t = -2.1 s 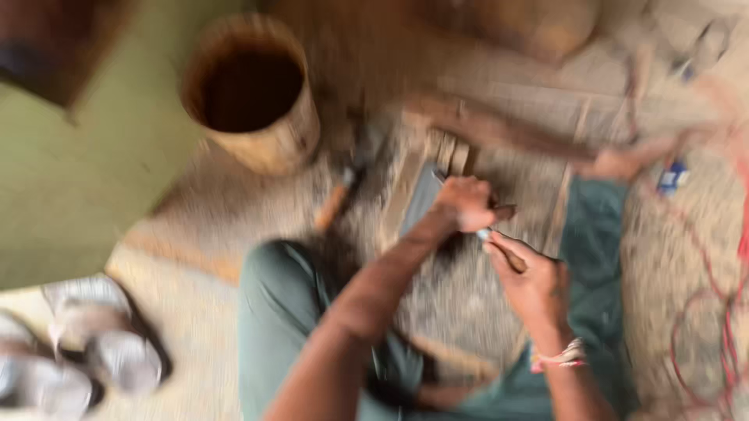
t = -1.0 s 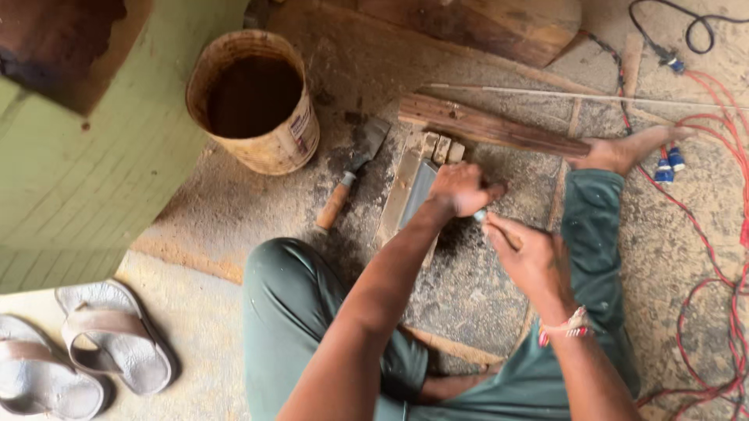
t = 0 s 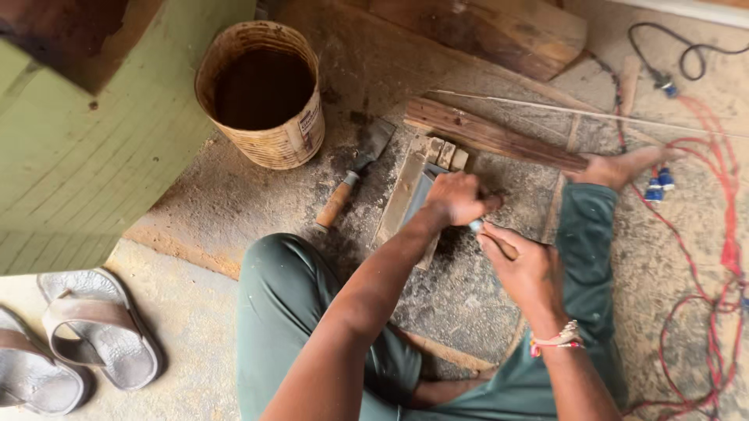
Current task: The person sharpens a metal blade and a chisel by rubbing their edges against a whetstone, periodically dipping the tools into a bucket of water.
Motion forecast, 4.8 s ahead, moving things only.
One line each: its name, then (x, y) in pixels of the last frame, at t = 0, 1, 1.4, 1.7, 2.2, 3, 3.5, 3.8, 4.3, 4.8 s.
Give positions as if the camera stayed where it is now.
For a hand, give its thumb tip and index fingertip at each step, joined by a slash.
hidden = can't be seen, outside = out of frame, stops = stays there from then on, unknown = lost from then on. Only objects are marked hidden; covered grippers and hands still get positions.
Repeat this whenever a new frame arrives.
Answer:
narrow chisel with blue band and wooden handle: (474, 223) (489, 222) (476, 259) (458, 298) (456, 296) (477, 223) (476, 222) (441, 307) (442, 306) (446, 311)
left hand: (504, 204)/(482, 200) (520, 205)/(486, 222) (506, 243)/(470, 240) (493, 277)/(463, 280) (483, 274)/(445, 279) (507, 201)/(482, 201) (509, 201)/(487, 194) (468, 282)/(443, 272) (469, 282)/(441, 274) (476, 287)/(449, 284)
right hand: (481, 241)/(485, 226) (495, 245)/(498, 230) (487, 281)/(490, 263) (467, 317)/(469, 296) (465, 321)/(468, 300) (482, 233)/(488, 217) (480, 233)/(485, 215) (445, 324)/(455, 307) (448, 317)/(455, 298) (452, 323)/(458, 304)

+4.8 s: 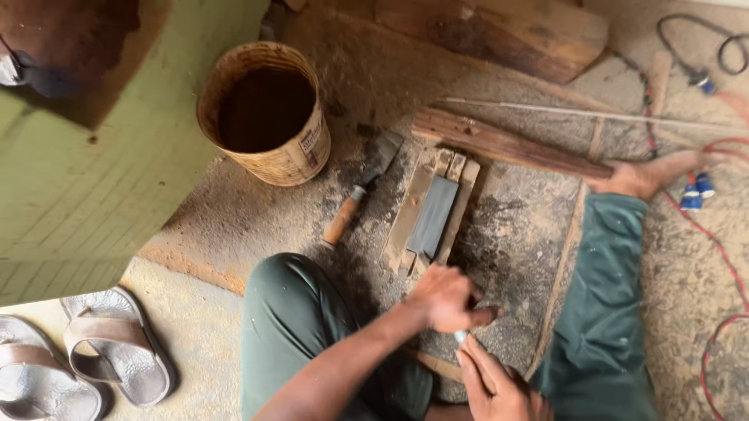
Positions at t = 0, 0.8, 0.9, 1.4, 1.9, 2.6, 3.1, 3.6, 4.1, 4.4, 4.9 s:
narrow chisel with blue band and wooden handle: (459, 333) (504, 240) (489, 271) (490, 264) (484, 262) (453, 320) (454, 323) (453, 326) (453, 328) (487, 239) (492, 230)
left hand: (491, 307)/(464, 303) (545, 217)/(520, 217) (523, 250)/(491, 254) (523, 235)/(491, 248) (513, 232)/(482, 247) (485, 297)/(463, 294) (486, 300)/(462, 287) (485, 298)/(457, 296) (485, 305)/(466, 295) (522, 213)/(500, 212) (525, 210)/(487, 210)
right hand: (463, 349)/(470, 328) (508, 263)/(515, 246) (500, 299)/(505, 284) (497, 283)/(501, 265) (495, 285)/(493, 273) (457, 341)/(464, 321) (456, 335)/(464, 316) (456, 342)/(469, 326) (460, 344)/(465, 322) (489, 254)/(497, 238) (493, 249)/(502, 231)

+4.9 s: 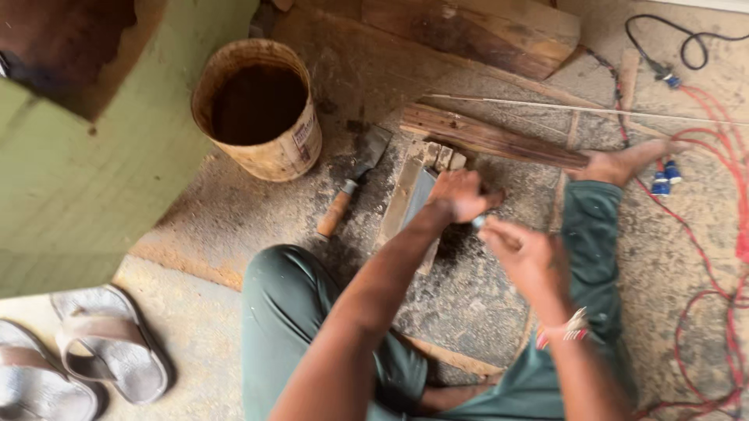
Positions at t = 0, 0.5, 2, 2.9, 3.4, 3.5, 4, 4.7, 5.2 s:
narrow chisel with blue band and wooden handle: (477, 219) (476, 218) (491, 232) (464, 268) (456, 278) (472, 233) (467, 237) (471, 254) (477, 257)
left hand: (508, 199)/(473, 201) (500, 198)/(476, 199) (526, 208)/(498, 216) (486, 250)/(461, 253) (481, 258)/(458, 259) (503, 211)/(484, 203) (499, 222)/(479, 216) (500, 235)/(474, 239) (507, 229)/(473, 247)
right hand: (480, 235)/(487, 218) (481, 234)/(487, 222) (496, 242)/(503, 227) (478, 291)/(480, 276) (466, 296)/(471, 281) (475, 241)/(485, 225) (472, 250)/(479, 237) (479, 273)/(481, 258) (483, 275)/(487, 258)

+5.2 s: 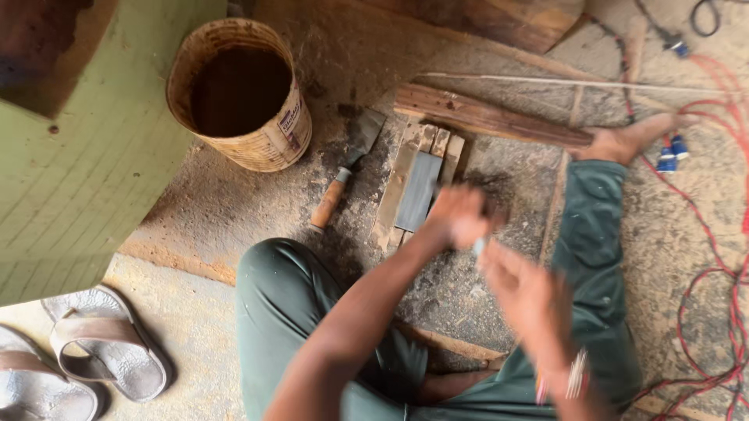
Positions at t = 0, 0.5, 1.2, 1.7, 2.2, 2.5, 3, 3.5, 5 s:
narrow chisel with blue band and wooden handle: (477, 244) (482, 233) (455, 305) (445, 299) (439, 299) (471, 208) (472, 201) (477, 201) (483, 208)
left hand: (508, 214)/(473, 233) (514, 206)/(486, 218) (484, 275)/(450, 285) (470, 271)/(447, 260) (472, 273)/(455, 260) (505, 186)/(480, 192) (505, 176)/(477, 167) (509, 179)/(485, 183) (514, 178)/(487, 180)
right hand: (484, 263)/(488, 246) (488, 252)/(493, 235) (461, 318)/(468, 299) (452, 308)/(459, 289) (447, 320)/(454, 302) (477, 227)/(484, 207) (479, 220)/(484, 204) (483, 222)/(489, 204) (490, 226)/(496, 208)

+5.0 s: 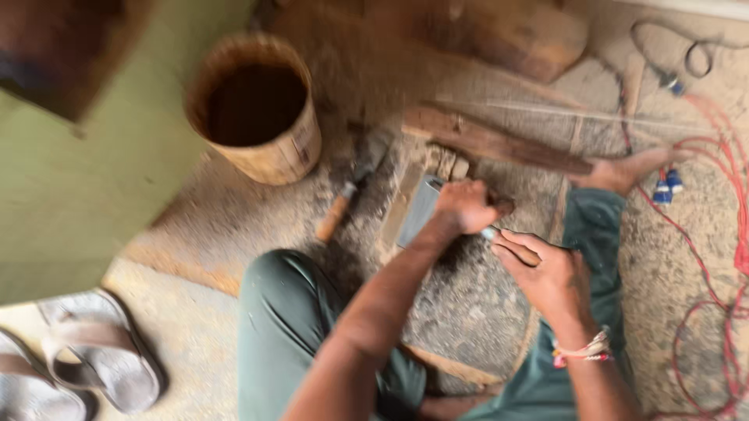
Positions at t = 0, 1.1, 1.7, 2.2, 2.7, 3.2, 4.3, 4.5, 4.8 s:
narrow chisel with blue band and wooden handle: (487, 230) (465, 268) (445, 279) (444, 279) (453, 273) (457, 265) (459, 288) (470, 313) (470, 327)
left hand: (518, 203)/(491, 204) (436, 218)/(408, 188) (412, 206)/(395, 182) (410, 206)/(399, 183) (245, 62)/(250, 62) (275, 78)/(280, 74) (459, 259)/(466, 238) (475, 289)/(481, 266) (471, 284)/(471, 266)
right hand: (495, 249)/(500, 231) (464, 306)/(474, 295) (448, 314)/(460, 299) (447, 314)/(459, 299) (455, 313)/(467, 296) (457, 303)/(464, 290) (470, 322)/(436, 322) (484, 336)/(444, 358) (489, 353)/(453, 387)

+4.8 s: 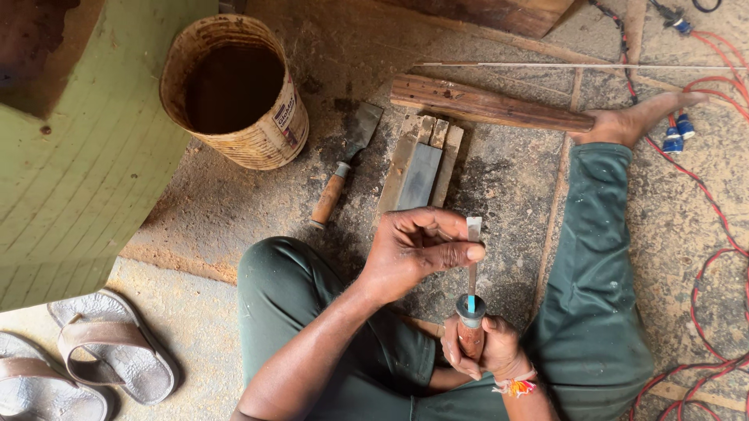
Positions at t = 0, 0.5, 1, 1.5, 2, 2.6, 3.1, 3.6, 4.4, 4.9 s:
narrow chisel with blue band and wooden handle: (472, 297) (462, 299) (461, 305) (474, 301) (480, 300) (463, 292) (466, 295) (465, 295) (495, 234) (475, 234)
grey rectangular whetstone: (418, 181) (418, 181) (418, 181) (418, 181) (418, 181) (418, 181) (418, 181) (418, 181) (409, 181) (421, 151)
left hand: (468, 253)/(467, 235) (450, 234)/(452, 223) (433, 205)/(446, 230) (472, 262)/(480, 240) (486, 263)/(490, 240) (472, 239)/(477, 215) (473, 240)/(481, 215) (472, 244)/(481, 217) (442, 156)/(407, 107) (425, 178)/(400, 148)
right hand: (494, 321)/(460, 357) (487, 320)/(454, 354) (488, 326)/(455, 357) (493, 318)/(455, 339) (497, 321)/(457, 345) (479, 315)/(444, 353) (482, 317)/(447, 353) (480, 317)/(446, 344) (483, 258)/(486, 258) (472, 257)/(473, 244)

